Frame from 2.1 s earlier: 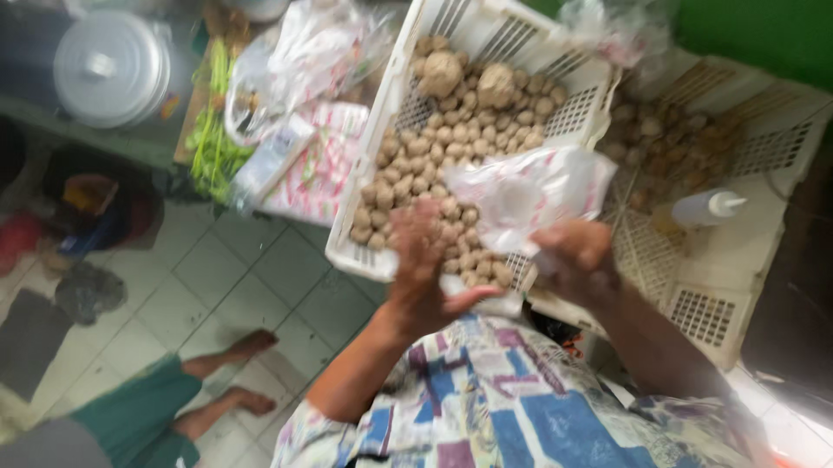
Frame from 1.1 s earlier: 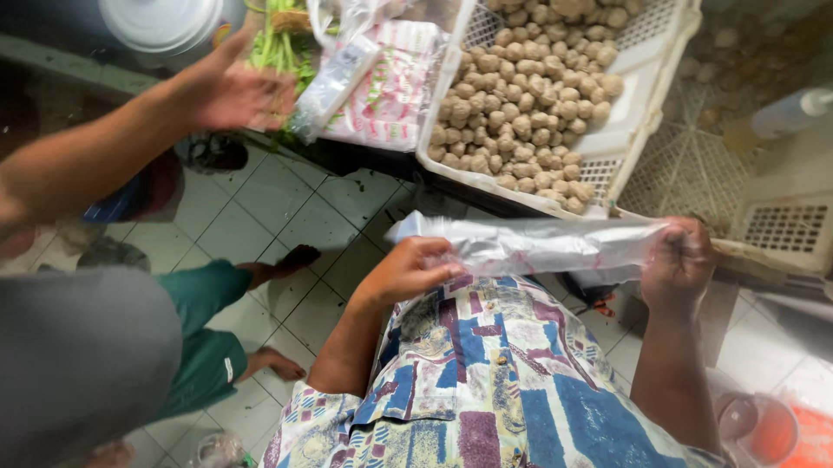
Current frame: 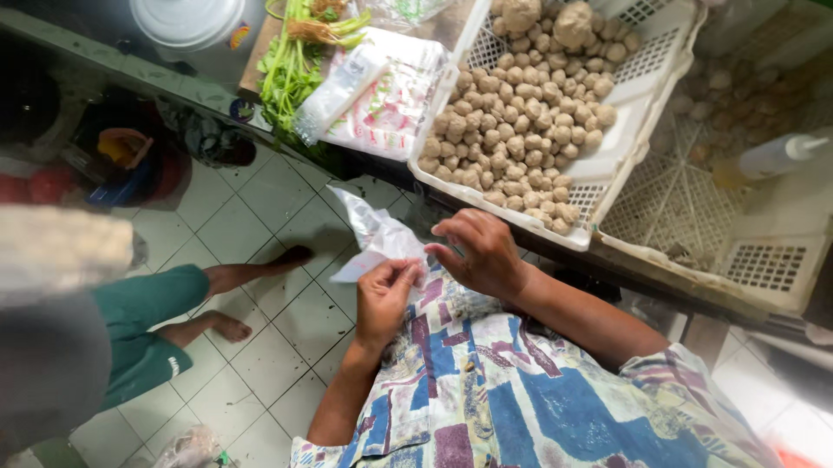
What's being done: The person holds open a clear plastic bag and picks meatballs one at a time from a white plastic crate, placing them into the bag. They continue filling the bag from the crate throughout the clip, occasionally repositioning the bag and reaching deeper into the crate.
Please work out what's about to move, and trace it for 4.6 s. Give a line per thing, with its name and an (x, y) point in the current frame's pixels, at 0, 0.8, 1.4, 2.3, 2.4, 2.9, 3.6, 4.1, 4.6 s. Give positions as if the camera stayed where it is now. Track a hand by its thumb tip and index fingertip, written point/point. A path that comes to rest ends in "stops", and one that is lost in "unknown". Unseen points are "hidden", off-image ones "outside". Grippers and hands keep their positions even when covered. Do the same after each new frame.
clear plastic bag with red print: (380, 239) (429, 237) (438, 225) (434, 258) (429, 254) (389, 231) (347, 211) (354, 171) (349, 172)
left hand: (414, 265)/(417, 266) (419, 272)/(403, 290) (421, 237)/(414, 207) (402, 301)/(391, 277) (397, 292)/(383, 268) (378, 260)/(371, 225) (416, 231)/(393, 190) (431, 203)/(405, 168) (438, 202)/(409, 165)
right hand: (425, 252)/(431, 225) (476, 220)/(471, 208) (440, 229)/(460, 215) (481, 152)/(491, 116) (490, 187)/(489, 153) (525, 115)/(550, 97) (542, 185)/(521, 182) (465, 193)/(447, 164) (495, 203)/(481, 185)

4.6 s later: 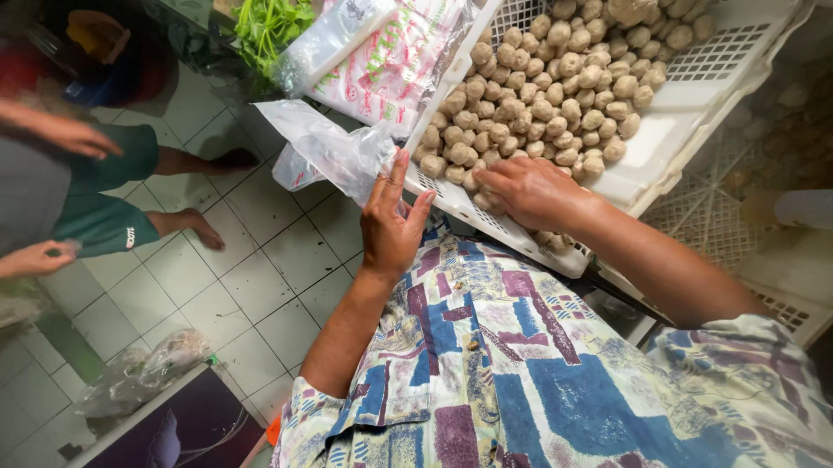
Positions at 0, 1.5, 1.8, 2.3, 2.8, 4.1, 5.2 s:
clear plastic bag with red print: (332, 149) (524, 127) (521, 129) (519, 144) (530, 145) (544, 136) (547, 137)
left hand: (430, 195)/(402, 150) (477, 157)/(481, 110) (495, 130)/(503, 104) (530, 202)/(514, 207) (526, 129)/(542, 138) (550, 149)/(554, 143) (571, 155)/(577, 137)
right hand: (495, 197)/(483, 173) (531, 209)/(545, 153) (519, 213)/(510, 177) (539, 192)/(548, 152) (576, 123)/(587, 80) (550, 203)/(550, 203) (577, 204)/(576, 203)

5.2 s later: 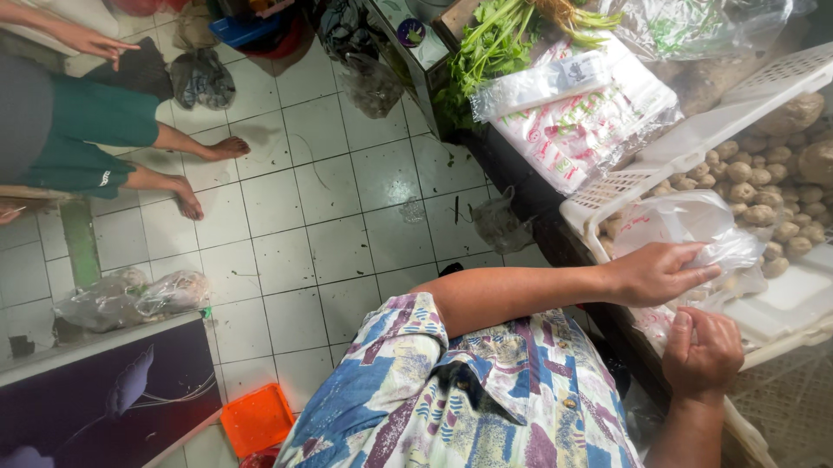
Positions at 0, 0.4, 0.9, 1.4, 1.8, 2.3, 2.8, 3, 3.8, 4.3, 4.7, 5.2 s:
clear plastic bag with red print: (683, 244) (680, 256) (663, 258) (677, 273) (667, 261) (642, 255) (668, 267) stops
left hand: (722, 272)/(721, 258) (722, 303)/(729, 255) (669, 272)/(682, 233) (640, 258)/(661, 222) (641, 253)/(665, 216) (649, 244)/(657, 224) (655, 237)/(655, 213) stops
right hand: (684, 317)/(680, 315) (684, 319)/(685, 324) (646, 309)/(655, 295) (741, 225)/(737, 207) (719, 277)/(707, 266) (631, 315)/(645, 287) (743, 205)/(745, 186) (743, 228)/(745, 215) (728, 246)/(721, 234) (714, 287)/(708, 271) (716, 201)/(712, 187) (726, 234)/(722, 220)

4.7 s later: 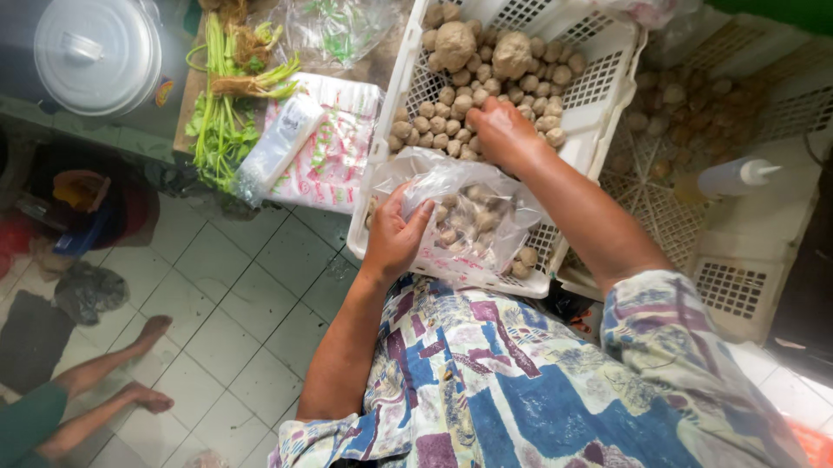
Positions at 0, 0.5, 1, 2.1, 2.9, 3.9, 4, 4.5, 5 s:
small meatball: hidden hidden hidden hidden hidden (534, 87) (537, 160) hidden hidden
left hand: (433, 202)/(432, 181) (434, 200)/(430, 180) (438, 201)/(434, 180) (431, 202)/(435, 189) (430, 199)/(433, 182) (420, 194)/(430, 178) (425, 194)/(434, 179) (428, 211)/(436, 198) (431, 212)/(439, 197)
right hand: (487, 127)/(476, 119) (482, 163)/(469, 156) (505, 131)/(502, 117) (493, 211)/(485, 203) (504, 175)/(501, 174) (524, 104)/(518, 86) (547, 165)/(533, 149) (513, 269)/(498, 250) (546, 167)/(544, 164)

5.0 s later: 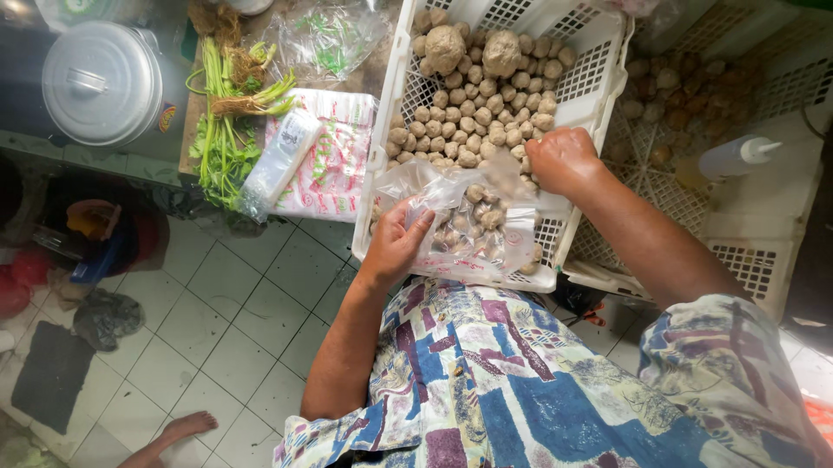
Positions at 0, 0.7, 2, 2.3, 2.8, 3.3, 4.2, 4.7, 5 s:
right hand: (545, 162)/(543, 159) (514, 147)/(510, 133) (498, 221)/(485, 211) (429, 140)/(427, 126) (450, 135)/(446, 112) (440, 126)/(433, 115) (451, 145)/(451, 140) (443, 137)/(445, 134) (464, 189)/(460, 179)

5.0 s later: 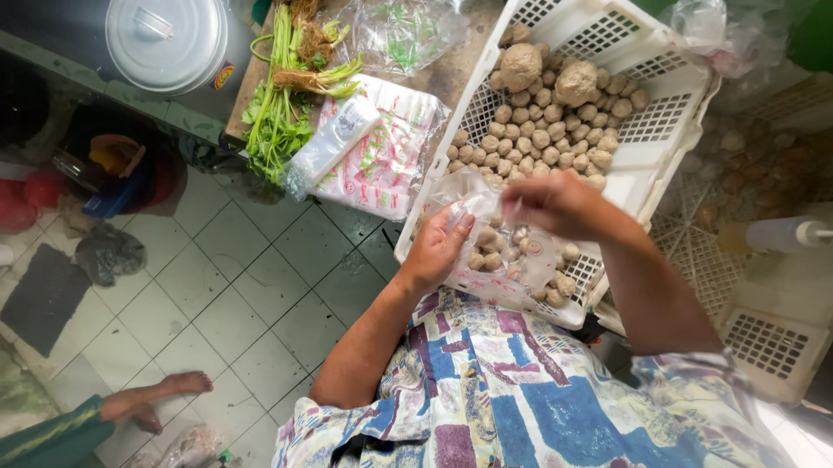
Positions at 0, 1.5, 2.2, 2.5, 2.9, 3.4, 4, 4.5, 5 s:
left hand: (473, 218)/(485, 206) (482, 214)/(491, 200) (474, 218)/(484, 200) (473, 219)/(481, 199) (475, 216)/(485, 201) (483, 222)/(494, 209) (491, 210)/(496, 195) (484, 222)/(497, 210) (479, 222)/(490, 206)
right hand: (511, 210)/(509, 199) (493, 121)/(482, 118) (505, 131)/(505, 115) (488, 132)/(493, 114) (515, 223)/(507, 211) (450, 129)/(450, 124) (578, 152)/(569, 150) (543, 134)/(544, 121) (501, 139)/(502, 124)

